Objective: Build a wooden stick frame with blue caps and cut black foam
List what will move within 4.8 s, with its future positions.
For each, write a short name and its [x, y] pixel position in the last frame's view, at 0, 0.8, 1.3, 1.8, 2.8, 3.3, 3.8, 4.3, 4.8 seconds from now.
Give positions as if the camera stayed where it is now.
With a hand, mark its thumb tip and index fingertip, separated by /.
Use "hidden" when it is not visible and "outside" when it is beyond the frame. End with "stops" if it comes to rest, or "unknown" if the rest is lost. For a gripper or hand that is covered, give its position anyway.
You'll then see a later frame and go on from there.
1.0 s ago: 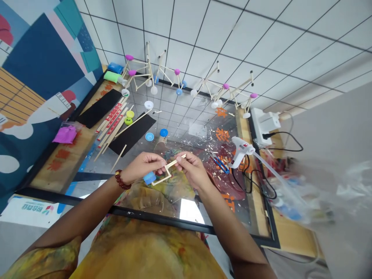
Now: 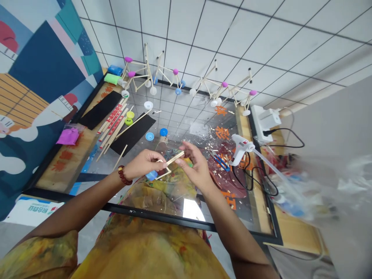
wooden stick frame with blue cap wheel: [166, 165] [169, 166] [167, 165] [168, 165] [172, 153] [170, 154] [169, 155] [174, 150] [172, 156]
left hand: [169, 166]/[167, 169] [170, 163]/[168, 166] [169, 162]/[167, 166] [169, 162]/[167, 166] [171, 148]/[171, 148] [174, 150]/[171, 150] [174, 150]/[171, 152] [174, 159]/[171, 142] [164, 145]/[181, 159]
right hand: [177, 160]/[178, 145] [171, 160]/[172, 161] [171, 161]/[171, 161] [171, 161]/[171, 161] [176, 158]/[174, 162] [175, 158]/[173, 161] [174, 160]/[171, 161] [176, 159]/[174, 158] [187, 152]/[183, 151]

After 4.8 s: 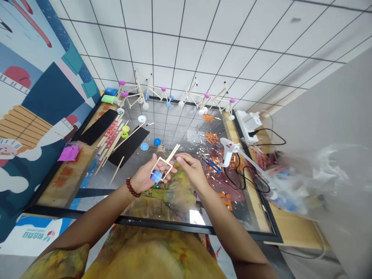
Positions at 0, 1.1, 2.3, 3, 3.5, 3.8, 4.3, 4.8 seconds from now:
wooden stick frame with blue cap wheel: [165, 163] [165, 164] [168, 166] [171, 169] [168, 161] [155, 149] [147, 155] [153, 168]
left hand: [157, 153]/[173, 165] [165, 164]/[167, 161] [161, 157]/[174, 172] [165, 161]/[177, 176] [161, 155]/[175, 165] [147, 146]/[161, 148] [141, 150]/[148, 146] [155, 162]/[156, 158]
right hand: [178, 158]/[174, 157] [177, 162]/[173, 157] [173, 161]/[170, 162] [174, 161]/[176, 168] [176, 160]/[173, 159] [167, 161]/[166, 163] [155, 164]/[159, 166] [159, 169]/[160, 164]

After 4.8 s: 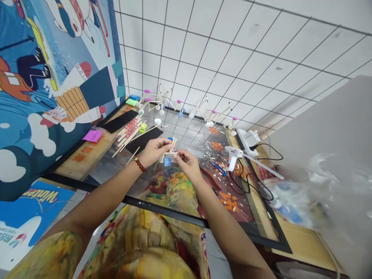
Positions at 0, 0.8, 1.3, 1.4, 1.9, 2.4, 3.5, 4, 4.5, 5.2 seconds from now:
wooden stick frame with blue cap wheel: [170, 154] [174, 160] [176, 162] [177, 163] [179, 162] [178, 162] [180, 159] [180, 152] [180, 156] [179, 156]
left hand: [174, 146]/[174, 145] [179, 157]/[179, 157] [182, 158]/[178, 164] [182, 157]/[179, 164] [183, 161]/[181, 163] [182, 162]/[178, 162] [184, 164]/[182, 150] [181, 154]/[188, 156] [183, 156]/[184, 161] [183, 157]/[182, 158]
right hand: [174, 156]/[174, 154] [181, 151]/[177, 151] [181, 152]/[178, 154] [181, 151]/[179, 155] [184, 150]/[182, 152] [182, 152]/[179, 154] [185, 149]/[183, 154] [187, 150]/[185, 147] [185, 150]/[184, 153] [183, 152]/[181, 154]

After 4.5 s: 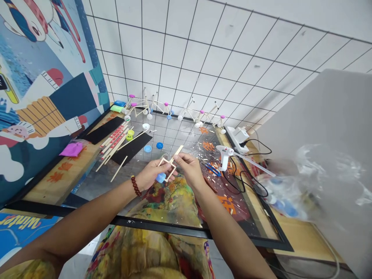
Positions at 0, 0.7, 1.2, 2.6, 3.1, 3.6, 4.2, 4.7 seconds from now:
wooden stick frame with blue cap wheel: [169, 164] [168, 164] [169, 164] [166, 156] [163, 160] [162, 160] [164, 158] [163, 162]
left hand: [172, 163]/[174, 168] [172, 164]/[172, 165] [174, 165]/[172, 165] [166, 155]/[164, 155] [167, 157]/[165, 159] [166, 156]/[164, 159] [164, 153]/[166, 155] [167, 158]/[167, 160]
right hand: [174, 156]/[173, 159] [172, 159]/[171, 161] [170, 160]/[169, 161] [172, 157]/[171, 159] [168, 160]/[167, 160] [167, 161]/[166, 161] [168, 160]/[168, 161] [173, 157]/[169, 158]

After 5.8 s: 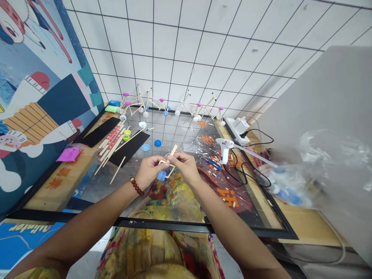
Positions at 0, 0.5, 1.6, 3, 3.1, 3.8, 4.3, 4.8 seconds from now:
wooden stick frame with blue cap wheel: [168, 163] [166, 163] [163, 155] [168, 161] stops
left hand: [170, 165]/[168, 163] [169, 164]/[167, 163] [167, 158]/[165, 150] [170, 162]/[169, 164] stops
right hand: [168, 157]/[168, 161] [167, 157]/[168, 162] [162, 164]/[160, 164] [170, 156]/[169, 158] [170, 156]/[169, 159] [168, 158]/[166, 158] [170, 157]/[169, 159] [168, 158]/[170, 159]

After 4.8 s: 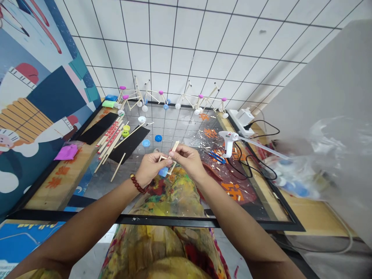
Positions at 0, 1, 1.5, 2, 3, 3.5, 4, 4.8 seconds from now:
wooden stick frame with blue cap wheel: [169, 160] [166, 156] [164, 147] [169, 157] [166, 158] [162, 157] [164, 151] [158, 163]
left hand: [174, 160]/[172, 162] [171, 155]/[169, 157] [154, 142]/[164, 145] [166, 153]/[168, 156] [170, 155]/[169, 159] [165, 151]/[164, 157] [159, 144]/[161, 145] [161, 151]/[156, 160]
right hand: [169, 154]/[171, 155] [171, 151]/[170, 150] [169, 150]/[170, 153] [166, 159]/[163, 161] [176, 145]/[174, 145] [178, 144]/[176, 143] [168, 153]/[170, 156] [172, 148]/[172, 155]

